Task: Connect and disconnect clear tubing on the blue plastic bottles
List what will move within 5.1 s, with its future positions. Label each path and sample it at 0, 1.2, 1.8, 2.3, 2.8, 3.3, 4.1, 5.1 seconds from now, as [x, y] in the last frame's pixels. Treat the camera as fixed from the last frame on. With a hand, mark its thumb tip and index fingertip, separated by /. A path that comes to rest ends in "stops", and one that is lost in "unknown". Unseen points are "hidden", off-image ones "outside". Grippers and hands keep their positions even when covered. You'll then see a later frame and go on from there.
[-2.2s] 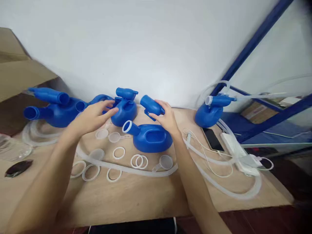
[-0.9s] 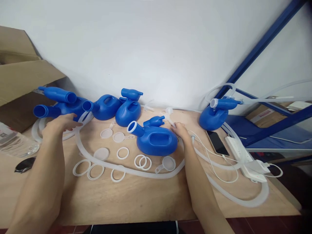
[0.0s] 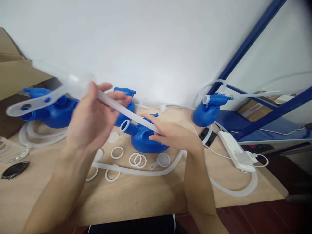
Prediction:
long clear tube with cap: [141, 121] [162, 132] [171, 155] [160, 186] [123, 219] [122, 201] [122, 198] [199, 215]
blue plastic bottle with white rim: [149, 140] [149, 140] [149, 140] [149, 140] [149, 140] [156, 138] [160, 136] [159, 138]
right hand: [151, 135]/[142, 114] [226, 114]/[227, 114] [236, 109]/[240, 107] [221, 116]/[223, 117] [168, 140]/[165, 123] [160, 131]/[156, 126] [165, 132]/[158, 124] [194, 130]/[191, 133]

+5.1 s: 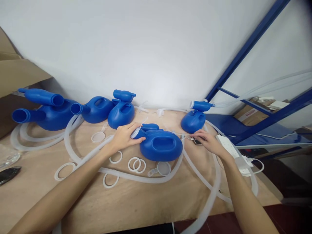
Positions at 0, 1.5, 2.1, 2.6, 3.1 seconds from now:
long clear tube with cap: [199, 223] [192, 220] [187, 219] [185, 221] [183, 224]
left hand: [145, 137]/[142, 126] [144, 132]/[146, 123] [147, 134]/[147, 130] [145, 130]/[143, 131] [145, 129]/[142, 129]
right hand: [194, 135]/[190, 137] [161, 141]/[161, 132] [148, 134]/[148, 131] stops

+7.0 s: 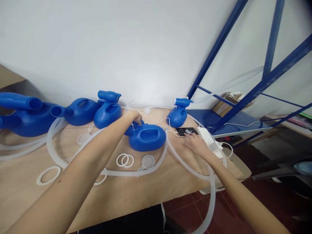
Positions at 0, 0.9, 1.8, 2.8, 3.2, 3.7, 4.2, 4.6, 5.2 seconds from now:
blue urinal receiver cup with handle: [138, 123] [146, 109] [160, 144] [117, 101] [108, 97] [110, 97] [116, 102] [121, 112] [122, 107]
long clear tube with cap: [207, 220] [203, 211] [191, 209] [162, 193] [156, 182] [156, 182] [158, 184] [159, 185] [163, 173]
left hand: [145, 121]/[144, 118] [151, 123]/[149, 95] [159, 159]/[169, 137] [125, 114]/[126, 89] [116, 105]/[120, 90] [121, 107]/[127, 96] unknown
right hand: [185, 142]/[185, 134] [198, 132]/[194, 136] [181, 137]/[185, 137] [154, 105]/[147, 99] [143, 108]/[139, 110] [136, 110]/[140, 108] [137, 108]/[139, 104] [145, 105]/[144, 111] [182, 90]/[175, 101]

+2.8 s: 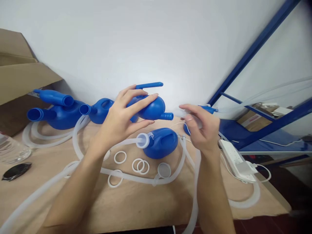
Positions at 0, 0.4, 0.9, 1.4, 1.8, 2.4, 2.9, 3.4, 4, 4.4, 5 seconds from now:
blue urinal receiver cup with handle: [145, 106] [137, 101] [139, 101] [142, 106] [150, 117] [153, 112] [154, 119] [167, 126] [158, 116] [146, 109] [143, 105]
long clear tube with cap: [193, 221] [180, 203] [181, 203] [184, 206] [185, 207] [189, 193] [186, 198] [185, 197] [184, 201] [188, 200] [188, 200]
left hand: [153, 121]/[159, 95] [146, 111]/[152, 95] [150, 113]/[159, 102] unknown
right hand: [186, 114]/[177, 107] [171, 115]/[166, 117] [164, 117]/[166, 115] [166, 116]/[166, 111] [174, 112]/[168, 118] [221, 100]/[206, 111] [193, 100]/[183, 116] [188, 103]/[181, 120] [181, 105]/[175, 120] [176, 108]/[171, 107] [170, 112]/[168, 109]

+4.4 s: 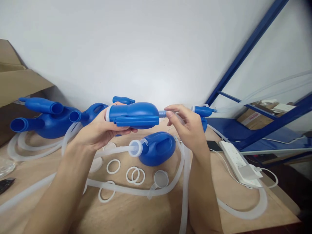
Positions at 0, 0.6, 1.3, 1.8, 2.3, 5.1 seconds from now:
blue urinal receiver cup with handle: [134, 115] [130, 111] [125, 106] [134, 112] [141, 115] [172, 107]
long clear tube with cap: [184, 221] [186, 221] [187, 221] [184, 223] [183, 226] outside
left hand: [131, 127]/[130, 109] [127, 105]/[119, 96] [120, 96]/[117, 95] [130, 106]/[122, 101] [141, 121]/[128, 103] unknown
right hand: [167, 112]/[163, 111] [161, 117]/[158, 114] [165, 113]/[162, 103] [163, 112]/[160, 113] [160, 113]/[161, 114] [170, 117]/[179, 109]

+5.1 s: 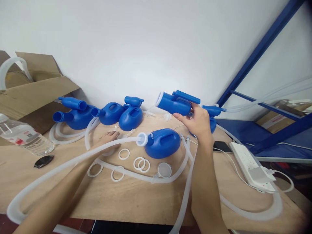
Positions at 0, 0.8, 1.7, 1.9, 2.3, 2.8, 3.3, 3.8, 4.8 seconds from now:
blue urinal receiver cup with handle: [175, 104] [166, 112] [160, 114] [160, 115] [162, 113] [161, 115] [162, 114] [154, 115] [159, 119]
long clear tube with cap: [179, 221] [186, 215] [184, 199] [184, 193] [182, 191] [182, 197] [184, 199] [182, 199] [181, 198]
translucent round lid with strap: hidden [134, 112] [144, 108] [145, 110] [145, 109] [146, 110] [147, 110] [141, 106] [146, 113]
right hand: [173, 112]/[183, 106] [165, 121]/[169, 105] [155, 120]/[156, 107] [154, 120]/[156, 108] [155, 119]/[158, 105] [156, 119]/[156, 107] [154, 120]/[158, 105] [154, 117]/[168, 94] [157, 113]/[161, 117]

